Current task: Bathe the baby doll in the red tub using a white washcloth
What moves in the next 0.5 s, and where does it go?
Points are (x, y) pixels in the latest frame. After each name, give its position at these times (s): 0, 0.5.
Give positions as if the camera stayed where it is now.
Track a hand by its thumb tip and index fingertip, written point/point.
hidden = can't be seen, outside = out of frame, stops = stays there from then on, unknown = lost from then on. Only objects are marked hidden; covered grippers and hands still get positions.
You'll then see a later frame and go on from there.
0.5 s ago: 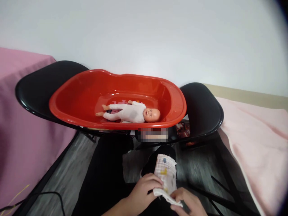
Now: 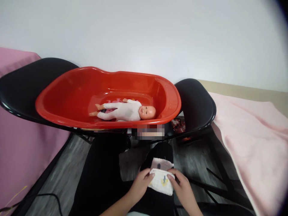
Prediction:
right hand: (168, 176)/(166, 176) (168, 162)/(167, 163)

